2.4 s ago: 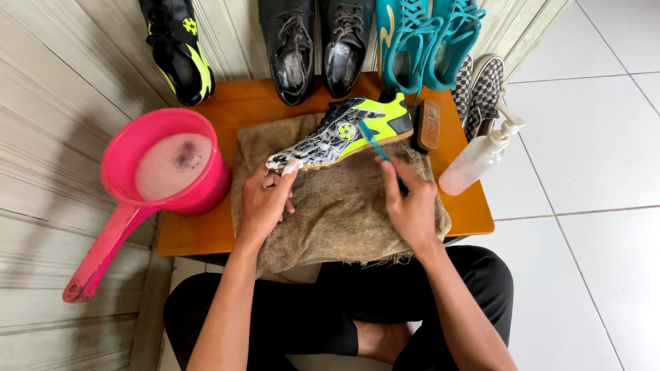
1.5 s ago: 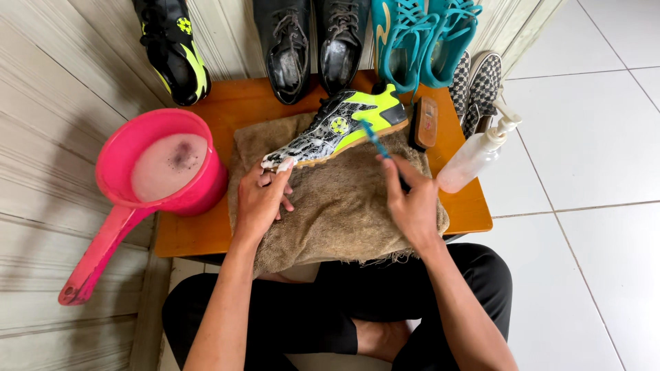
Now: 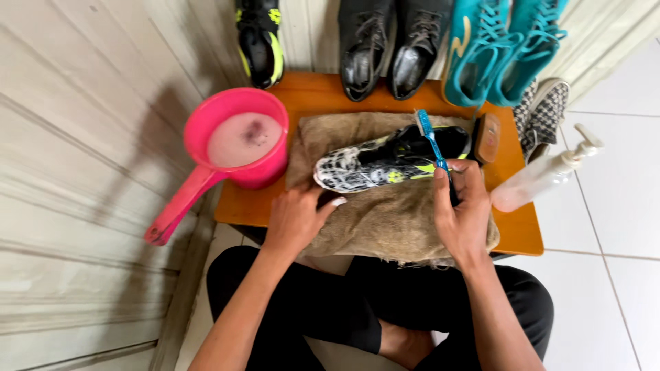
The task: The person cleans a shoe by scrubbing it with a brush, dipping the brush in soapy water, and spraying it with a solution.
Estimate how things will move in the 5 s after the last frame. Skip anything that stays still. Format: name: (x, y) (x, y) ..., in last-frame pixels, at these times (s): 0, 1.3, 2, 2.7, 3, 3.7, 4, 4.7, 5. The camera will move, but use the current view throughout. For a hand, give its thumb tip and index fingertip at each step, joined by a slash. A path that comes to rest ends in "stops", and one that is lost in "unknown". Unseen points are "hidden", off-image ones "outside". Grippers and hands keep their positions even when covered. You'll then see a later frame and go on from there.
black and neon yellow sports shoe: (392, 161) (392, 153) (387, 159) (400, 143) (401, 140) (414, 135) (411, 135) (410, 135) (394, 130)
blue toothbrush: (437, 155) (260, 127) (258, 116) (439, 159) (411, 173) (356, 148) (361, 156) (458, 157) (460, 160)
left hand: (338, 203)/(325, 193) (329, 193)/(316, 191) (340, 198)/(311, 161) (357, 176)/(335, 144) (362, 177)/(339, 139) (365, 182)/(344, 135) (363, 180)/(343, 138) (365, 157)/(317, 116) (348, 149)/(298, 122)
right hand: (445, 174)/(444, 169) (269, 128)/(284, 137) (275, 117)/(273, 122) (448, 179)/(431, 176) (417, 190)/(405, 183) (365, 150)/(364, 160) (372, 157)/(370, 165) (463, 174)/(448, 182) (465, 178)/(450, 180)

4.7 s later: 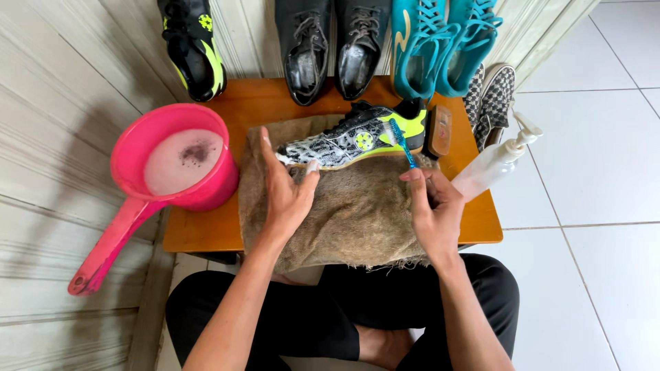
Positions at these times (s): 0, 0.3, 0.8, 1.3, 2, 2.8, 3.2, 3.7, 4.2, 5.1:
black and neon yellow sports shoe: (357, 139) (340, 136) (328, 144) (326, 142) (327, 143) (333, 150) (334, 149) (334, 148) (334, 148) (333, 142)
blue toothbrush: (408, 157) (411, 159) (363, 184) (358, 185) (374, 172) (386, 164) (376, 148) (387, 155) (387, 166) (366, 175)
left hand: (315, 167)/(259, 129) (296, 160)/(239, 137) (281, 165)/(265, 161) (280, 165)/(266, 163) (280, 169)/(266, 165) (290, 182)/(259, 156) (290, 176)/(272, 161) (289, 175)/(269, 163) (287, 173)/(269, 165) (284, 163)/(270, 164)
right hand: (415, 173)/(402, 183) (418, 177)/(404, 181) (367, 199)/(361, 194) (359, 199)/(357, 190) (378, 189)/(376, 179) (385, 181)/(382, 171) (377, 164)/(379, 155) (388, 170)/(389, 163) (390, 182)/(391, 172) (367, 191)/(366, 179)

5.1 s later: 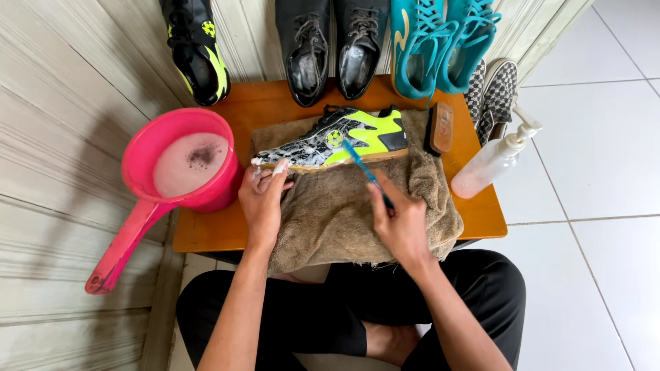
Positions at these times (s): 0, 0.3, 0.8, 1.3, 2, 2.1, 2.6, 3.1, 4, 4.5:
blue toothbrush: (367, 173) (381, 167) (389, 160) (391, 160) (402, 157) (379, 168) (359, 163) (335, 171) (394, 161) (404, 158)
left hand: (287, 163)/(273, 165) (288, 159)/(273, 162) (297, 179)/(272, 168) (297, 184)/(272, 170) (292, 183)/(266, 171) (292, 182)/(265, 171) (295, 183)/(276, 167) (298, 180)/(278, 163) (291, 182)/(273, 166) (293, 182)/(274, 165)
right hand: (369, 188)/(368, 177) (382, 184)/(381, 173) (391, 177)/(390, 166) (390, 175)/(385, 163) (402, 170)/(396, 157) (378, 183)/(374, 171) (362, 178)/(363, 166) (332, 188)/(331, 175) (396, 175)/(391, 161) (403, 172)/(396, 163)

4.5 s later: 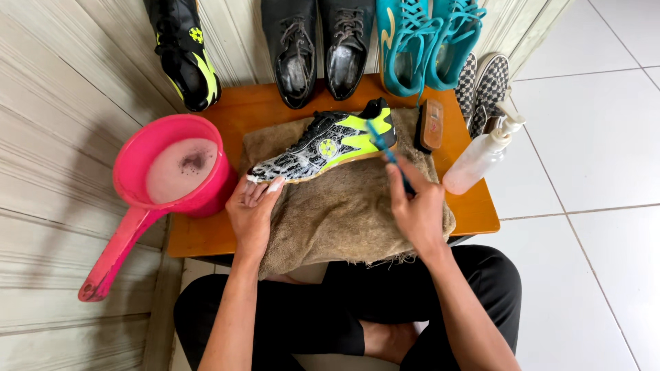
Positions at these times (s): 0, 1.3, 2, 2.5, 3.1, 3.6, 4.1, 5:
black and neon yellow sports shoe: (326, 146) (321, 134) (322, 139) (322, 143) (319, 135) (319, 134) (322, 143) (321, 149)
blue toothbrush: (390, 156) (363, 169) (380, 154) (382, 144) (386, 151) (386, 153) (400, 140) (400, 127)
left hand: (283, 183)/(264, 167) (279, 162)/(265, 164) (281, 173)/(260, 171) (281, 178)/(261, 172) (280, 164)/(264, 166) (281, 162)/(265, 164) (286, 178)/(263, 169) (282, 186)/(261, 166)
right hand: (389, 170)/(383, 160) (363, 182)/(360, 172) (383, 168)/(375, 159) (383, 158)/(374, 151) (388, 164)/(381, 160) (388, 168)/(380, 164) (403, 153)/(393, 146) (405, 140)/(400, 125)

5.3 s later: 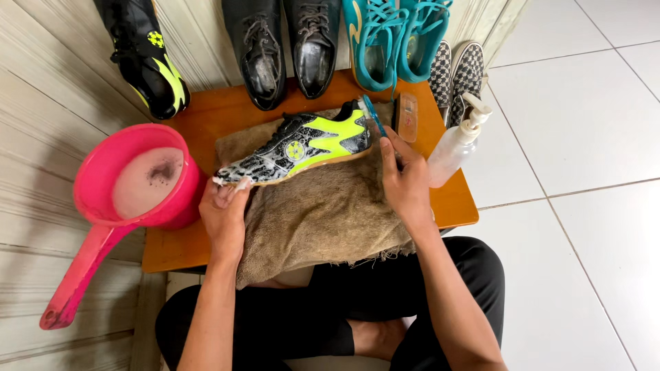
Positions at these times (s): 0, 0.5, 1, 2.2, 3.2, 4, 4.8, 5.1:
black and neon yellow sports shoe: (295, 149) (293, 140) stops
blue toothbrush: (382, 130) (372, 145) (371, 150) (381, 142) (374, 143) (357, 149) (343, 140) (357, 143)
left hand: (251, 183)/(232, 167) (245, 170)/(229, 169) (246, 163)/(229, 165) (248, 172)/(230, 170) stops
right hand: (386, 144)/(382, 128) (375, 158)/(374, 144) (374, 162)/(374, 148) (384, 157)/(382, 142) (377, 157)/(374, 142) (358, 166)/(354, 149) (345, 155)/(343, 136) (360, 160)/(359, 143)

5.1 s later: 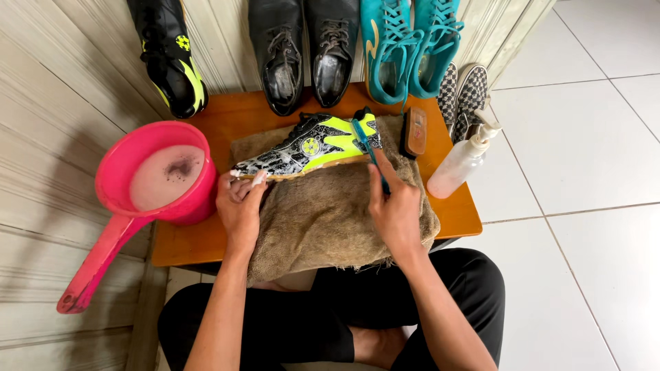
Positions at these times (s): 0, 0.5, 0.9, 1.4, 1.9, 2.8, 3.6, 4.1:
blue toothbrush: (371, 154) (379, 157) (345, 191) (362, 204) stops
translucent pump bottle: (459, 163) (459, 163) (459, 163) (459, 163) (467, 156) (385, 148) (457, 153) (457, 159)
right hand: (374, 170)/(372, 154) (382, 173)/(380, 155) (353, 203)/(349, 196) (407, 174)/(411, 167) (450, 145)/(499, 114) (385, 156)/(367, 122) (450, 127)/(462, 124) (442, 141)/(473, 130)

